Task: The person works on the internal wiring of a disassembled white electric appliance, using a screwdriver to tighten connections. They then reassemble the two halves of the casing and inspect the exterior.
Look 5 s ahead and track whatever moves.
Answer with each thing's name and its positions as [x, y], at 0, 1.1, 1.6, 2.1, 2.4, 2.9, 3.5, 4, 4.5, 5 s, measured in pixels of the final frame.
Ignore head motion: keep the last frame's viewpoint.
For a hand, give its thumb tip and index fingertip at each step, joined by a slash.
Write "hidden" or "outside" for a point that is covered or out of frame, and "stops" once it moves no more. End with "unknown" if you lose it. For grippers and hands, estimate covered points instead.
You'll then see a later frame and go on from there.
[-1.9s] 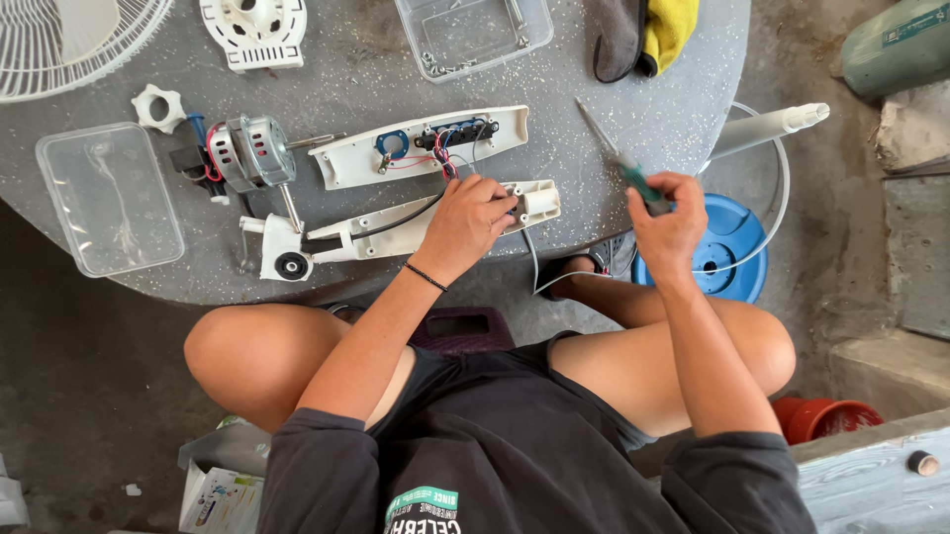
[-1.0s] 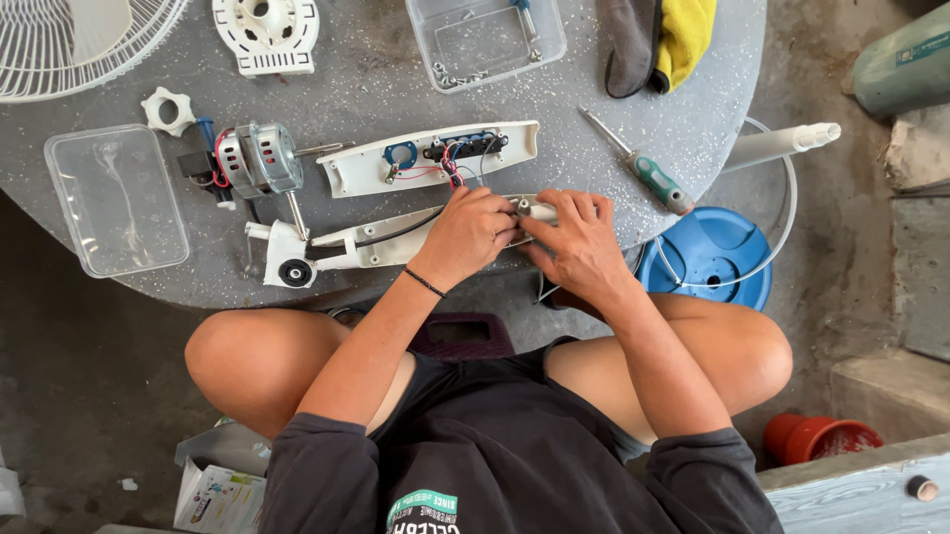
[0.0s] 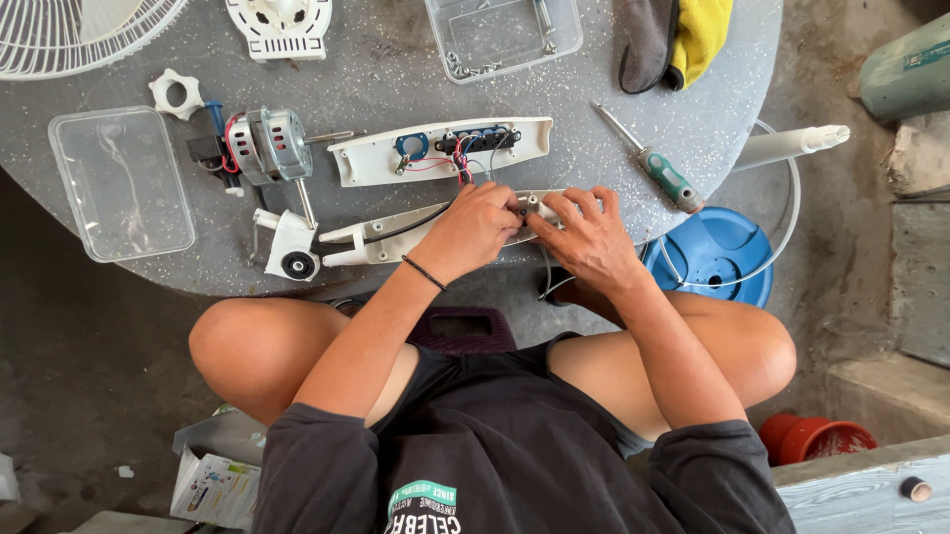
green-handled screwdriver: [650, 160] [650, 160] [650, 160] [661, 159] [661, 223] [605, 259] [589, 259] [555, 247] [546, 251] [544, 245]
left hand: [513, 234]/[514, 233] [521, 225]/[510, 227] [524, 228]/[520, 216] [523, 224]/[521, 210] stops
right hand: [539, 238]/[531, 216] [541, 237]/[530, 217] [614, 205]/[629, 170] [675, 189]/[688, 165] [683, 248]/[692, 214] [636, 287]/[639, 255] [616, 291]/[616, 256] [565, 282]/[572, 251] [561, 280]/[564, 253] [564, 273]/[551, 246]

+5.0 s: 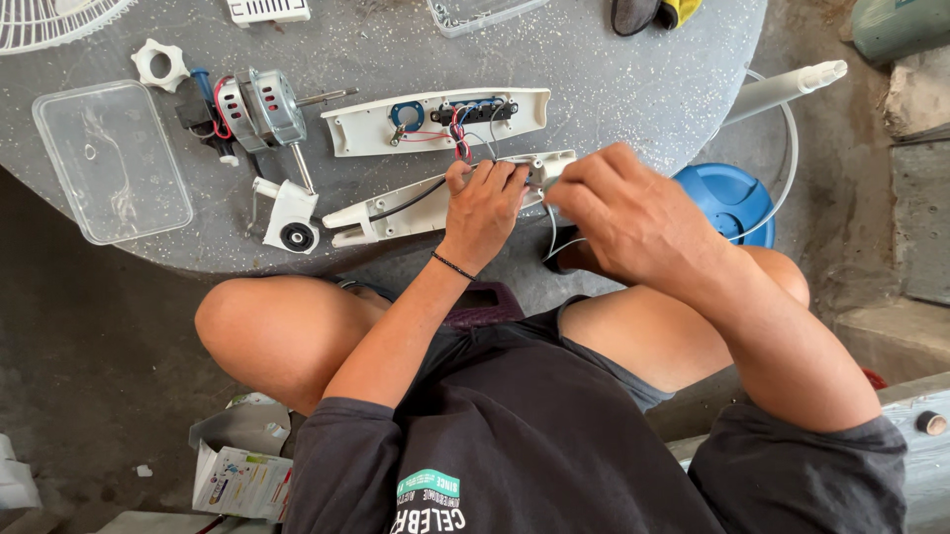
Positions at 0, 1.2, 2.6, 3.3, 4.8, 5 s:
green-handled screwdriver: [552, 190] [566, 187] [572, 194] [568, 191] [548, 193] [545, 192]
right hand: [574, 222]/[559, 192] [565, 200]/[592, 175] [585, 220]/[616, 194] [594, 217]/[594, 187] [571, 240]/[573, 204] [573, 223]/[573, 196]

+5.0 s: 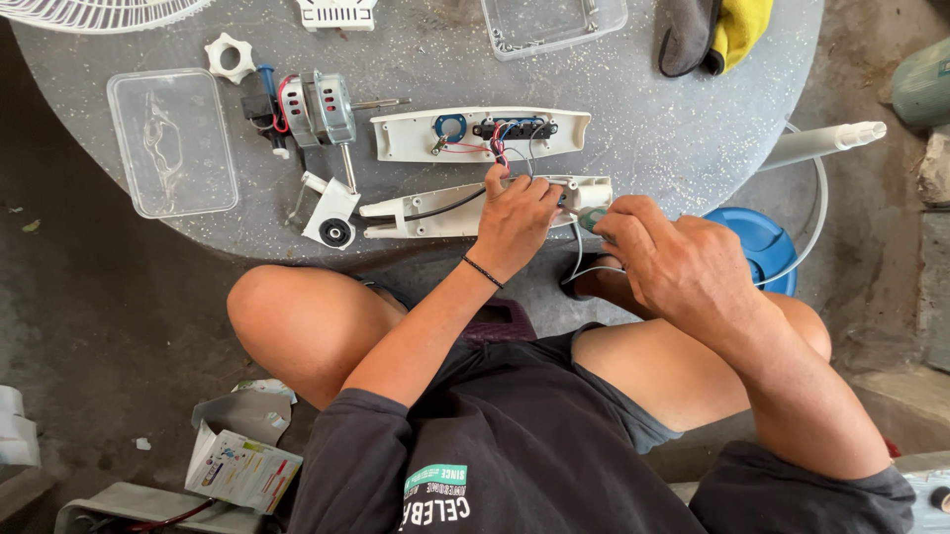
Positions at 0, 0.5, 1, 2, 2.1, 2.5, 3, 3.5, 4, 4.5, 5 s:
green-handled screwdriver: [589, 218] [596, 224] [589, 225] [790, 140] [783, 134] [804, 129] [776, 140] [756, 143] [761, 149] [684, 188] [637, 184]
left hand: [555, 206]/[555, 194] [556, 206]/[554, 198] [554, 199]/[554, 194] [444, 100]/[445, 81] [385, 58]/[386, 41] [387, 44]/[376, 34] [408, 31]/[407, 46] [415, 33]/[414, 44] [410, 28]/[410, 36] [502, 143]/[509, 133] [514, 163]/[522, 152]
right hand: [607, 251]/[611, 225] [613, 256]/[613, 228] [616, 249]/[615, 228] [884, 159]/[909, 149] [888, 143]/[894, 145] [867, 167]/[880, 175] [850, 166]/[861, 174] [835, 168]/[844, 174] [845, 173]/[854, 181] [755, 219]/[759, 200] [709, 203]/[715, 190]

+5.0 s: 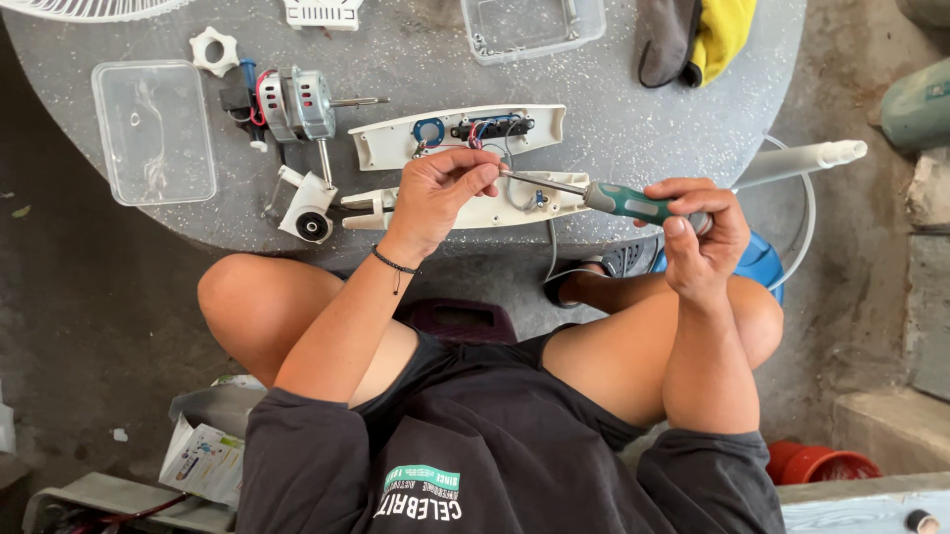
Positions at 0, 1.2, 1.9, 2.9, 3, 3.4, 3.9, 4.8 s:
green-handled screwdriver: [606, 197] [594, 214] [587, 203] [692, 182] [687, 186] [653, 185] [627, 188] [580, 171]
small metal screw: [503, 174] [496, 186] [491, 180] [584, 181] [581, 188] [558, 194] [550, 196] [530, 193]
left hand: [487, 173]/[496, 162] [481, 187]/[488, 182] [480, 181]/[484, 176] [521, 224]/[510, 194] [534, 236]/[524, 202] [527, 228]/[526, 201] [519, 224]/[526, 199] [518, 228]/[523, 198]
right hand: [673, 218]/[680, 206] [635, 245]/[654, 223] [640, 232]/[654, 203] [791, 192]/[766, 179] [784, 191]/[762, 179] [716, 177]/[716, 168] [658, 188]/[680, 170] [583, 170]/[614, 142]

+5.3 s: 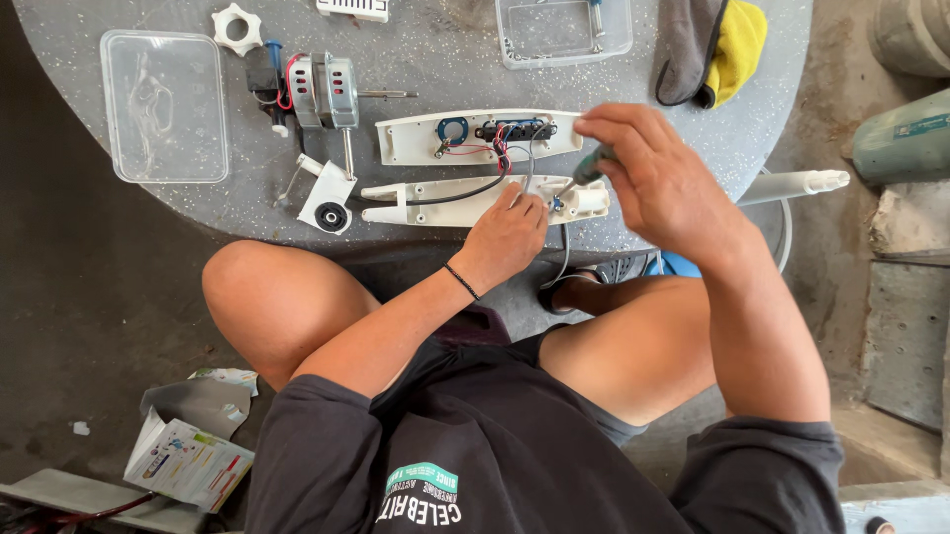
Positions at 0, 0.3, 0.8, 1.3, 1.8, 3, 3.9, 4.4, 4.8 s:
green-handled screwdriver: [589, 168] [596, 179] [596, 181] [597, 185] [612, 185] [612, 185] [636, 189] [633, 185] [702, 132]
right hand: [606, 168]/[589, 132] [617, 166]/[604, 134] [596, 177]/[616, 152] [595, 173]/[599, 149] [627, 179]/[612, 157] [628, 185]/[620, 154] [618, 192]/[612, 163] [615, 172]/[633, 131] [719, 130]/[755, 118]

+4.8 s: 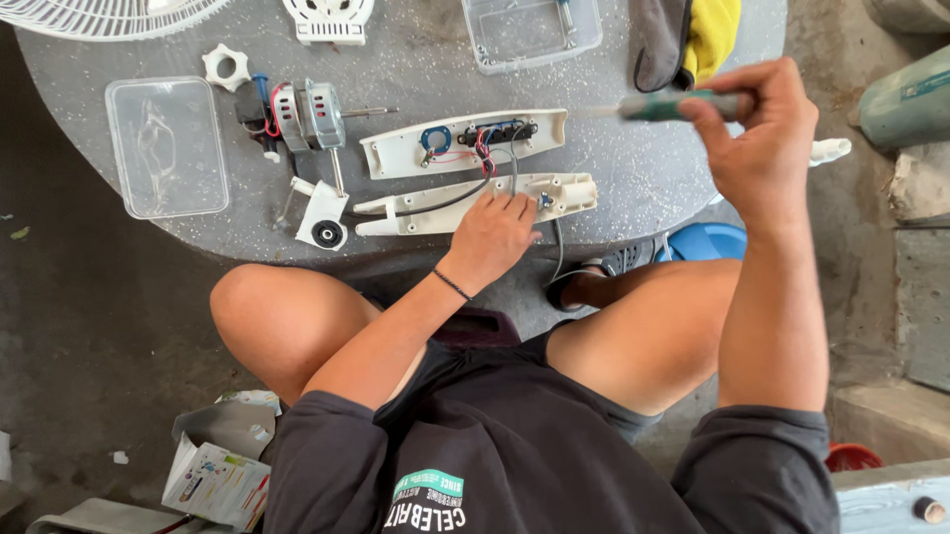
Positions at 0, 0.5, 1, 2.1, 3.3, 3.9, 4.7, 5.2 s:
green-handled screwdriver: [653, 108] [634, 133] [617, 130] stops
white front casing half with buttons: [463, 142] [463, 142] [463, 142] [463, 142] [479, 132] [487, 151] [487, 169] [488, 175]
white rear casing half with cord: [475, 205] [495, 207] [473, 190] [490, 197] [493, 194] [484, 210] stops
left hand: [535, 237]/[531, 203] [403, 152]/[401, 121] [361, 230]/[353, 183] [343, 231]/[328, 183] [403, 166]/[407, 151] [406, 171]/[410, 156] [342, 230]/[352, 184] [348, 221]/[340, 191]
right hand: [689, 109]/[722, 93] [647, 164]/[656, 153] [583, 213]/[588, 153] [570, 213]/[566, 162] [556, 203]/[565, 136] [567, 148]/[565, 115] [554, 190]/[547, 151] [551, 197]/[543, 153]

